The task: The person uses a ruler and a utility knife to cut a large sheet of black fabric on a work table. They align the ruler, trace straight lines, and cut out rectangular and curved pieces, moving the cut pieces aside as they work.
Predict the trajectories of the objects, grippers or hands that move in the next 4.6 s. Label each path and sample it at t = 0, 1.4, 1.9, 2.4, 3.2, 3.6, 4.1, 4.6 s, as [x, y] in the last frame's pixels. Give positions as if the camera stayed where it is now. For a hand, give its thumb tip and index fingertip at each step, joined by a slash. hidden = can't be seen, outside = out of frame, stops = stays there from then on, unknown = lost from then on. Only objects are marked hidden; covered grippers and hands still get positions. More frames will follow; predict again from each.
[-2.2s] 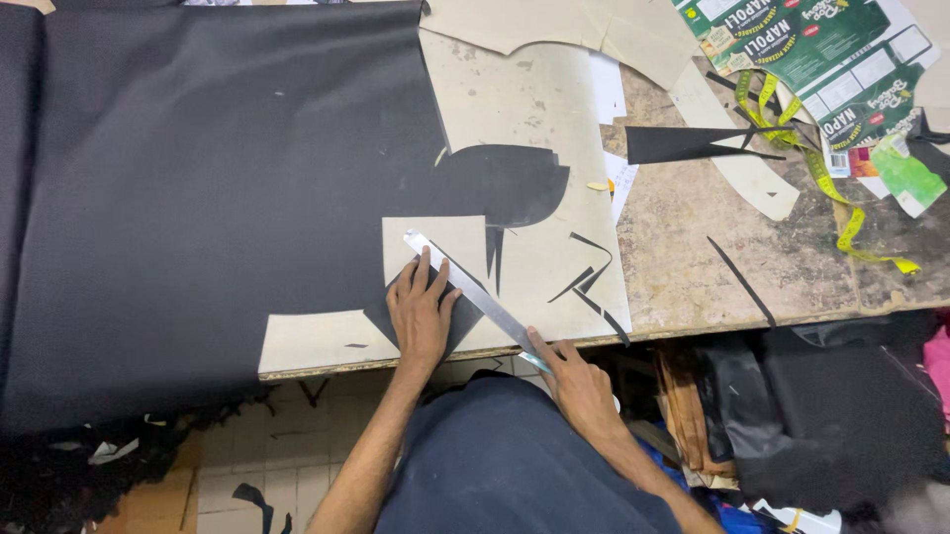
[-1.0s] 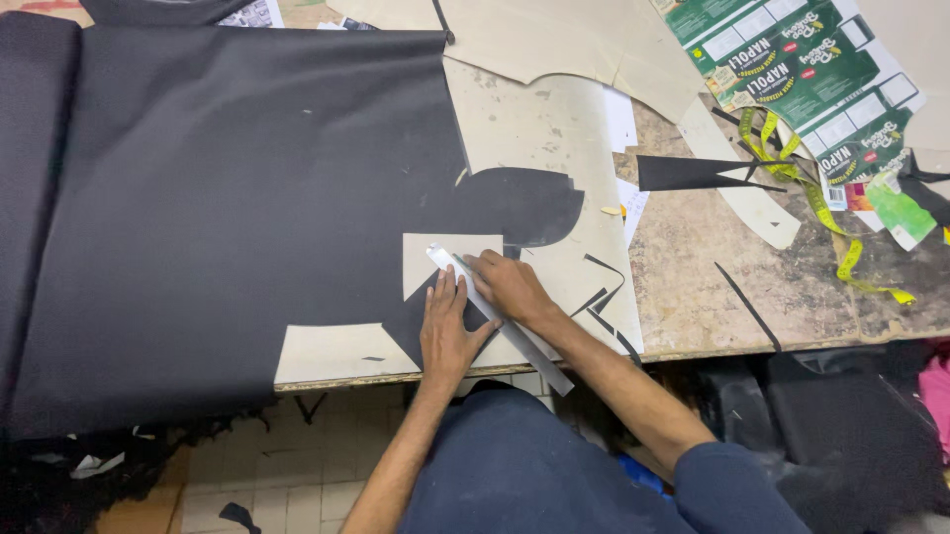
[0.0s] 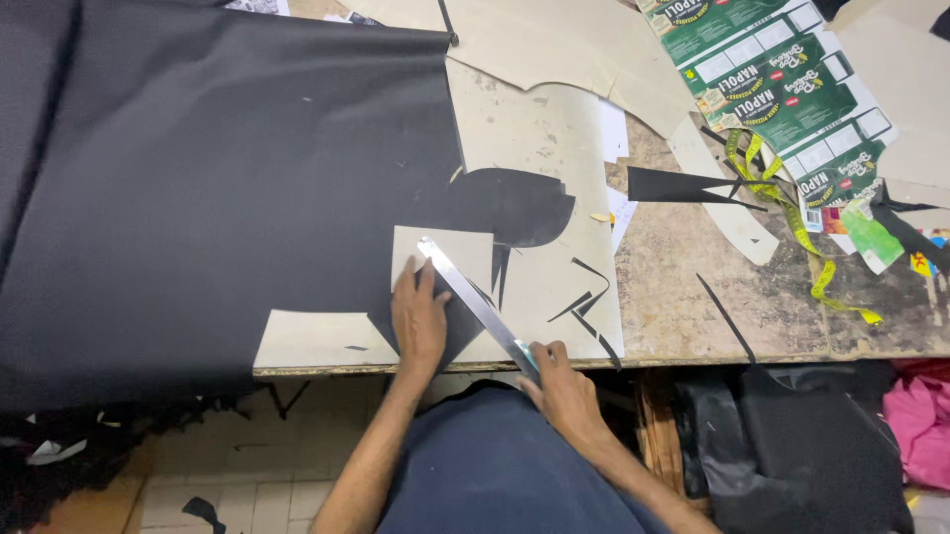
steel ruler: [482, 309] [527, 269] [499, 289] [440, 328] [441, 332] stops
teal utility knife: [527, 356] [587, 305] [579, 306] [505, 300] [517, 323] [448, 345] [401, 350] [549, 318]
rectangular black fabric piece: [430, 316] [413, 293] [407, 300] [404, 300] stops
left hand: [445, 297]/[424, 263] [382, 289]/[359, 250] [385, 283]/[396, 263] [378, 275]/[399, 268] [357, 350]/[368, 343] [356, 350]/[367, 345] [368, 355]/[386, 334] [359, 354]/[379, 328]
right hand: [527, 376]/[539, 348] [579, 324]/[587, 304] [570, 312]/[573, 306] [507, 309]/[509, 306] [516, 334]/[514, 317] [470, 352]/[448, 338] [428, 354]/[406, 343] [563, 330]/[541, 319]

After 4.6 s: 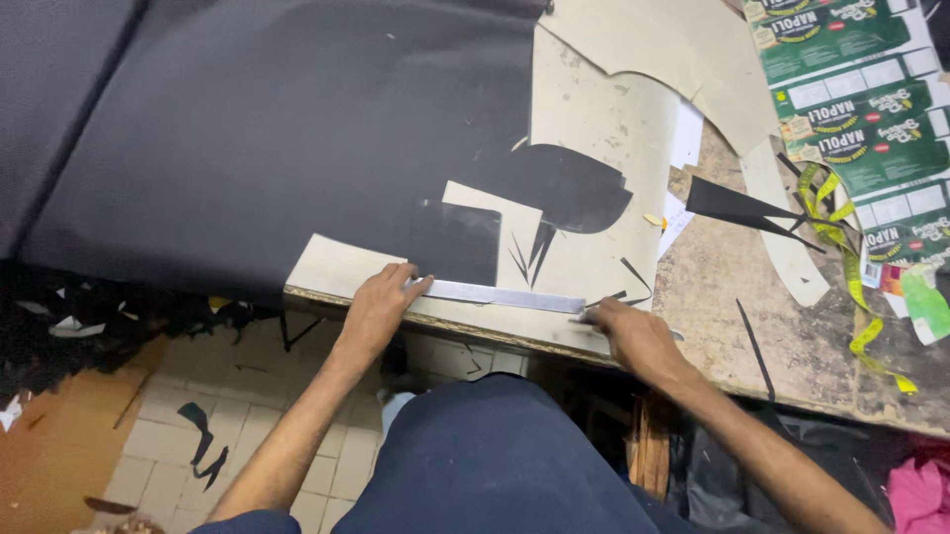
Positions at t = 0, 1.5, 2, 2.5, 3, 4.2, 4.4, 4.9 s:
steel ruler: [497, 295] [600, 214] stops
teal utility knife: [597, 307] [561, 251] stops
rectangular black fabric piece: [456, 248] [354, 193] [354, 195] [354, 196] [358, 200] [352, 199] [353, 197] [356, 189]
left hand: [403, 293]/[428, 273] [321, 179]/[311, 175] [312, 172]/[309, 172] [316, 165]/[309, 183] [315, 170]/[309, 176] [316, 174]/[311, 175] [316, 172]/[311, 174] [324, 159]/[333, 151]
right hand: [604, 323]/[585, 306] [433, 248]/[445, 238] [373, 236]/[395, 237] [388, 233]/[396, 243] [394, 233]/[398, 244] [380, 238]/[389, 249] [382, 239]/[403, 242] [417, 207]/[404, 216]

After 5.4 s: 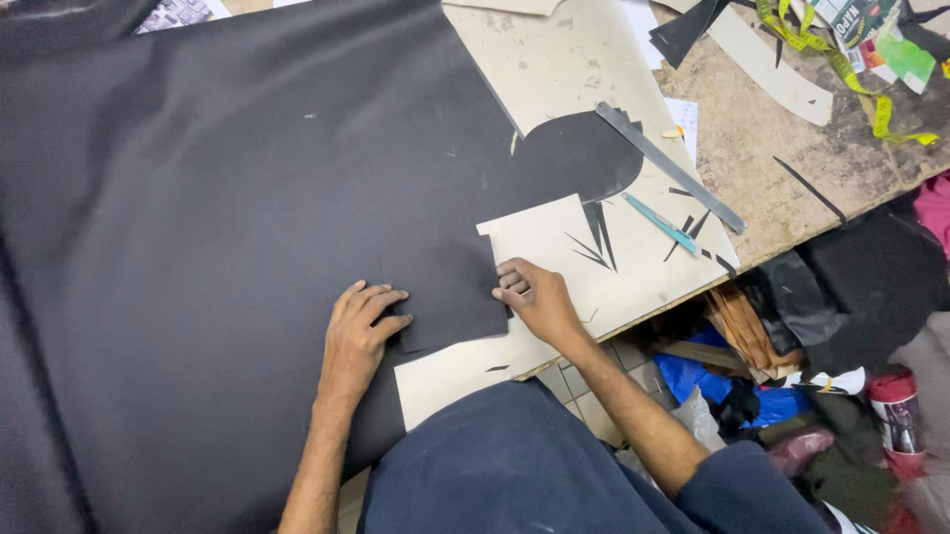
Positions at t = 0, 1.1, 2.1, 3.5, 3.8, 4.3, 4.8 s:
left hand: [390, 317]/[406, 315] [393, 331]/[402, 323] [414, 315]/[419, 298] [387, 290]/[372, 278] [393, 290]/[380, 281] stops
right hand: [495, 291]/[498, 274] [498, 294]/[501, 269] [449, 333]/[444, 289] [534, 313]/[531, 301] [515, 338]/[514, 314] [510, 330]/[512, 307] [510, 331]/[512, 310]

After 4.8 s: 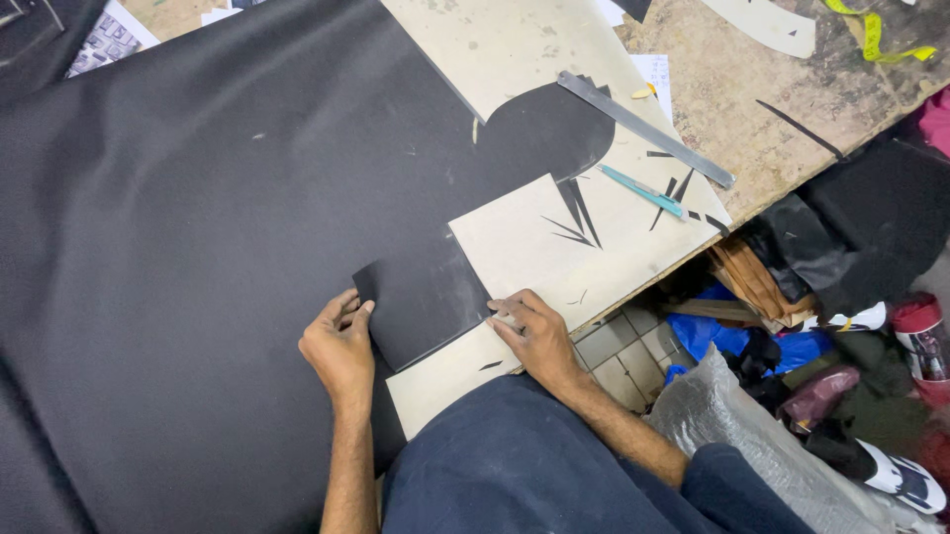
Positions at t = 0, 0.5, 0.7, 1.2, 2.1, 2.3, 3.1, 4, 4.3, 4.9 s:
teal utility knife: [644, 193] [644, 193] [644, 193] [644, 193] [644, 193] [644, 193] [591, 238] [472, 246] [460, 245] [524, 330]
rectangular black fabric piece: [423, 298] [420, 299] [419, 299] [416, 300] [423, 301] [426, 301] [446, 297] [427, 298] stops
left hand: [365, 304]/[349, 290] [354, 294]/[337, 279] [351, 294]/[337, 278] [352, 296]/[335, 283] [457, 315]/[428, 273] [461, 312]/[432, 270] [462, 308]/[433, 266] [483, 309]/[450, 253] stops
right hand: [490, 326]/[489, 305] [490, 325]/[487, 298] [489, 324]/[487, 298] [488, 325]/[484, 303] [521, 359]/[504, 331] [590, 282]/[576, 263] [602, 252]/[598, 234] [476, 257]/[464, 231] [462, 255]/[457, 232] [534, 345]/[516, 322]

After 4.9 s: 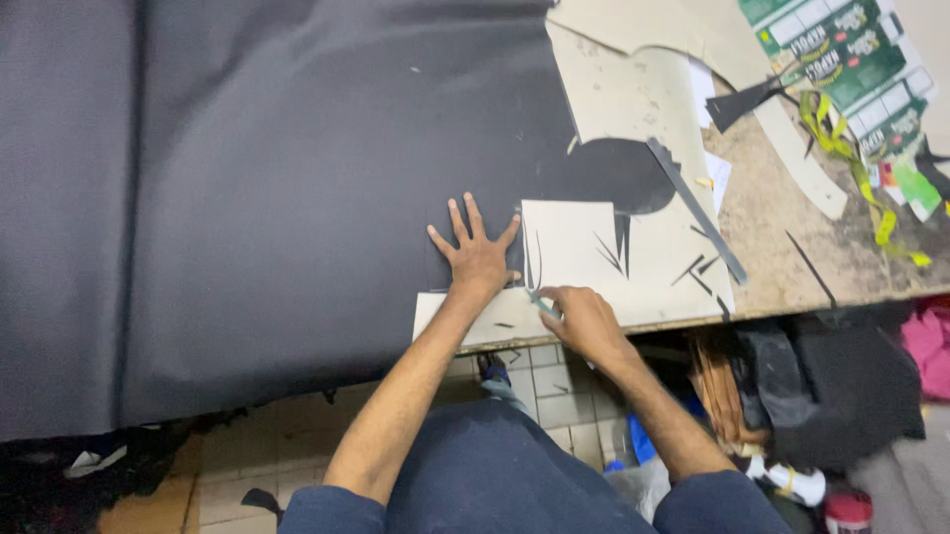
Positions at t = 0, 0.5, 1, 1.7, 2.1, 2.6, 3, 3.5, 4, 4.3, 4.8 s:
teal utility knife: [545, 306] [507, 191] [454, 196] [589, 195] [560, 295] [442, 203] [438, 199] [453, 308] [461, 267] [546, 267] [627, 232]
rectangular black fabric piece: [477, 246] [505, 242] [521, 236] [532, 241] [497, 236] [480, 216] [476, 215] [477, 224] [484, 209] [496, 214] [513, 217]
left hand: [520, 278]/[517, 220] [515, 278]/[495, 214] [523, 280]/[462, 213] [530, 278]/[460, 212] [463, 182]/[461, 189] [454, 187]/[519, 173] [501, 191]/[493, 188] [494, 196]/[509, 195] [454, 247]/[488, 207] [438, 270]/[487, 215] [479, 247]/[482, 187]
right hand: [548, 320]/[541, 298] [511, 201]/[491, 182] [462, 199]/[441, 192] [598, 198]/[570, 191] [565, 305]/[553, 282] [438, 213]/[444, 193] [435, 205]/[443, 191] [463, 318]/[457, 298] [471, 282]/[454, 270] [510, 283]/[493, 267] [638, 246]/[617, 231]

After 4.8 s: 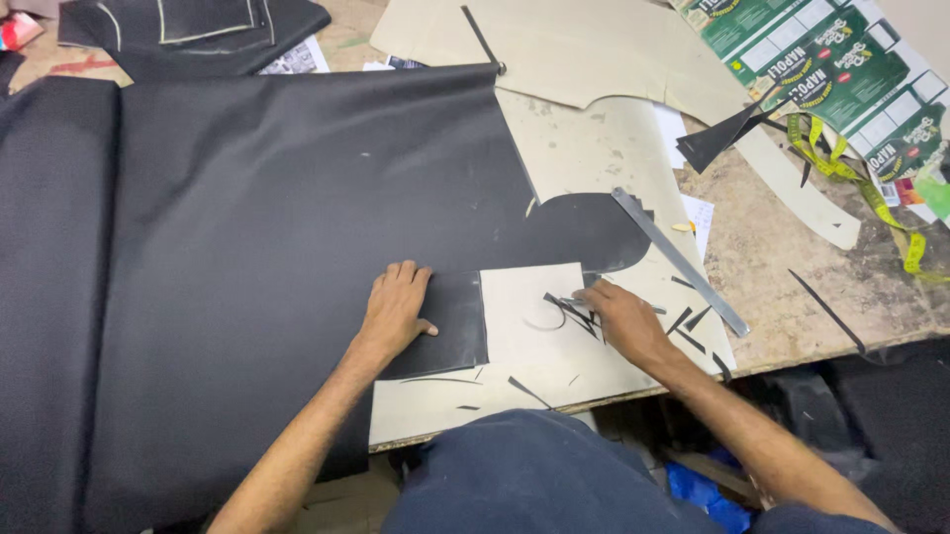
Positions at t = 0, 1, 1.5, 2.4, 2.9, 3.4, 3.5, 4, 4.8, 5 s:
steel ruler: [680, 261] [680, 261] [680, 261] [669, 210] [732, 174] [753, 203] stops
teal utility knife: [586, 300] [571, 295] [569, 294] [702, 247] [711, 210] [668, 209] [668, 208] [668, 223] [666, 216] [685, 217]
rectangular black fabric piece: [435, 323] [481, 129] outside outside stops
curved black fabric piece: [591, 233] [591, 233] [591, 233] [591, 233] [595, 201] [600, 210] [600, 210] [605, 215] stops
left hand: [434, 332]/[429, 271] [473, 164]/[464, 135] outside [631, 275]/[629, 217] [585, 202]/[593, 181] [581, 176]/[579, 165] [583, 177]/[581, 165] [594, 180]/[590, 164] [608, 213]/[603, 181] [619, 229]/[612, 183]
right hand: [602, 312]/[579, 296] [585, 287]/[568, 271] [587, 287]/[575, 274] [689, 254]/[699, 242] [706, 214]/[720, 205] [649, 214]/[664, 223] [650, 213]/[668, 220] [653, 218]/[671, 215] [657, 215]/[670, 209] [672, 215]/[684, 211]

